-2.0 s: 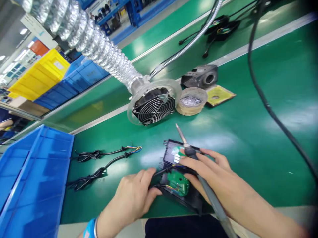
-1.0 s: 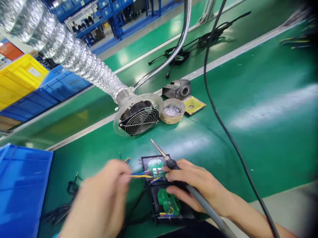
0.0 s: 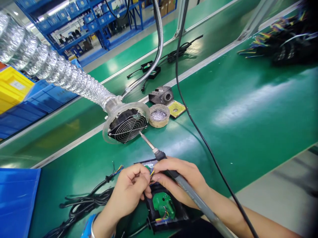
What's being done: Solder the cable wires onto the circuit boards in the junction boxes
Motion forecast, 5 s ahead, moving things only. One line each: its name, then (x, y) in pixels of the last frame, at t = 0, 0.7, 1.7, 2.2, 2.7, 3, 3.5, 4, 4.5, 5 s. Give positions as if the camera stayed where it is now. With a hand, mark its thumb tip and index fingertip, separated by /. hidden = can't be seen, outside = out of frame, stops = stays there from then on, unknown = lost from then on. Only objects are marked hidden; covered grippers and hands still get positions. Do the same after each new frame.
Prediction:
soldering iron: (181, 181) (179, 180) (195, 158) (192, 159) (205, 158) (203, 162) (206, 166) (200, 173) (203, 173) (206, 170)
bundled black cable with colored wires: (85, 209) (88, 205) (96, 191) (96, 191) (97, 191) (98, 189) stops
left hand: (153, 174)/(149, 182) (152, 172)/(152, 178) (146, 166)/(148, 168) (146, 165)/(147, 167) (146, 165)/(147, 167) (147, 164)/(148, 163) (150, 164)/(150, 168) stops
right hand: (156, 175)/(156, 171) (158, 171)/(153, 167) (179, 162)/(168, 161) (178, 162)/(166, 162) (190, 161)/(178, 156) (186, 164)/(174, 157) (189, 166)/(177, 161) (184, 172)/(172, 166) (186, 171)/(173, 166) (181, 164)/(172, 154)

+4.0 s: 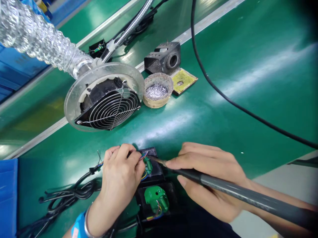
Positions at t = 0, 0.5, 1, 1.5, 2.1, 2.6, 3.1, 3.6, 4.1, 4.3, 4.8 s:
soldering iron: (211, 182) (217, 185) (226, 184) (186, 189) (182, 188) (229, 211) (214, 207) (212, 212) (232, 228) (203, 200) (168, 196)
bundled black cable with colored wires: (70, 199) (70, 197) (68, 200) (69, 200) (66, 205) (65, 208) (64, 207) (64, 207) (61, 209) (60, 209) (57, 211)
left hand: (139, 155)/(140, 159) (138, 155)/(140, 159) (139, 156)/(140, 160) (142, 166)/(150, 162) (143, 164)/(149, 162) (140, 160)/(145, 162) (140, 157)/(145, 159) (141, 157)/(144, 160) (140, 157)/(144, 160) (140, 158)/(144, 160) (140, 162)/(145, 163)
right hand: (185, 175)/(169, 169) (188, 175)/(171, 171) (181, 164)/(171, 154) (165, 167)/(155, 161) (158, 165)/(148, 162) (188, 183)/(173, 170) (185, 186)/(169, 177) (183, 188)/(167, 181) (191, 191)/(177, 181) (171, 170)/(161, 159) (152, 171)/(139, 161)

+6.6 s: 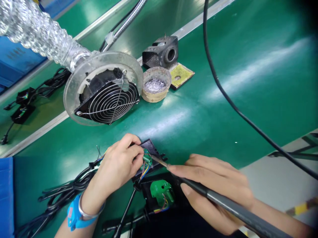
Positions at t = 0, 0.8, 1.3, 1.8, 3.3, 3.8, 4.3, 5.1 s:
soldering iron: (215, 197) (228, 200) (217, 208) (211, 212) (179, 173) (175, 180) (184, 189) (204, 192)
black junction box with green and white circuit board: (148, 159) (148, 159) (148, 159) (148, 159) (143, 159) (136, 157) (129, 158) (131, 148)
black junction box with green circuit board: (163, 194) (163, 194) (163, 194) (163, 194) (159, 191) (154, 188) (150, 188) (158, 183)
bundled black cable with colored wires: (63, 200) (60, 202) (59, 203) (61, 202) (66, 186) stops
bundled black cable with colored wires: (63, 189) (63, 189) (63, 189) (63, 189) (65, 201) (68, 200) hidden outside
left hand: (140, 153)/(142, 155) (140, 153)/(142, 155) (140, 154)/(142, 156) (140, 153)/(142, 156) (85, 196)/(85, 169) (75, 169)/(80, 166) (66, 222)/(77, 203) (147, 170)/(144, 174)
right hand: (189, 179)/(172, 174) (194, 172)/(187, 158) (189, 185)/(172, 176) (185, 187)/(169, 181) (155, 173)/(151, 164) (152, 168)/(143, 162) (150, 171)/(143, 170) (156, 174)/(161, 158)

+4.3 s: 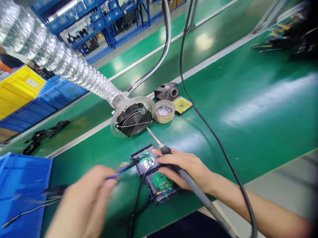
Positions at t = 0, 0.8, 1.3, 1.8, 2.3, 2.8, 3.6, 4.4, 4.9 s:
soldering iron: (186, 177) (197, 173) (195, 177) (195, 188) (237, 172) (226, 178) (233, 176) (197, 178) (193, 181)
black junction box with green and white circuit board: (147, 161) (147, 155) stops
black junction box with green circuit board: (163, 183) (170, 181) stops
bundled black cable with colored wires: (62, 191) (118, 188) (117, 183) (123, 180) (118, 183) (119, 180) (121, 179) (125, 175) (128, 173)
left hand: (115, 180)/(116, 178) (161, 163)/(159, 169) (167, 174)/(166, 176) (165, 171)/(163, 182) (159, 176)/(162, 178) (159, 175)/(161, 177) (159, 174)/(161, 177) (161, 175)/(162, 175) (162, 171)/(167, 173)
right hand: (163, 167)/(158, 161) (167, 166)/(169, 151) (172, 169)/(167, 157) (175, 181)/(167, 168) (214, 170)/(198, 152) (204, 180)/(189, 176) (212, 178)/(196, 175) (177, 167)/(168, 160) (173, 171)/(164, 166)

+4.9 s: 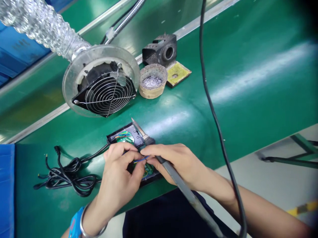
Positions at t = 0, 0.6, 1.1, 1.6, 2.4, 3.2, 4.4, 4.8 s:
soldering iron: (172, 173) (217, 186) (209, 183) (255, 189) (182, 177) (190, 172) (218, 195) (218, 195)
right hand: (151, 160)/(141, 156) (193, 181)/(176, 175) (184, 176)/(166, 169) (207, 175)/(189, 167) (158, 155)/(151, 153) (156, 157)/(158, 147) (187, 182)/(171, 172) (187, 182)/(171, 175)

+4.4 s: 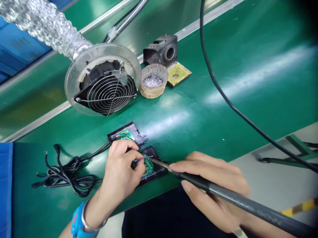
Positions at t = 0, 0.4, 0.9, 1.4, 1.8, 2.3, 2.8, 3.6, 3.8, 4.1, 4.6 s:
soldering iron: (218, 191) (218, 192) (217, 193) (236, 187) (189, 184) (187, 182) (190, 184) (221, 203) (221, 202) (228, 207) (269, 170)
left hand: (139, 157)/(144, 161) (140, 156)/(144, 160) (140, 156)/(144, 160) (140, 156)/(144, 160) (144, 163)/(151, 158) (142, 162)/(149, 158) (140, 159)/(145, 163) stops
right hand: (187, 179)/(171, 169) (188, 179)/(171, 172) (190, 180)/(173, 174) (198, 167)/(195, 147) (164, 169)/(160, 159) (164, 166)/(158, 159) (166, 165)/(158, 158) (193, 187)/(174, 178) (192, 185)/(174, 178) (197, 191)/(179, 183) (214, 147)/(208, 135)

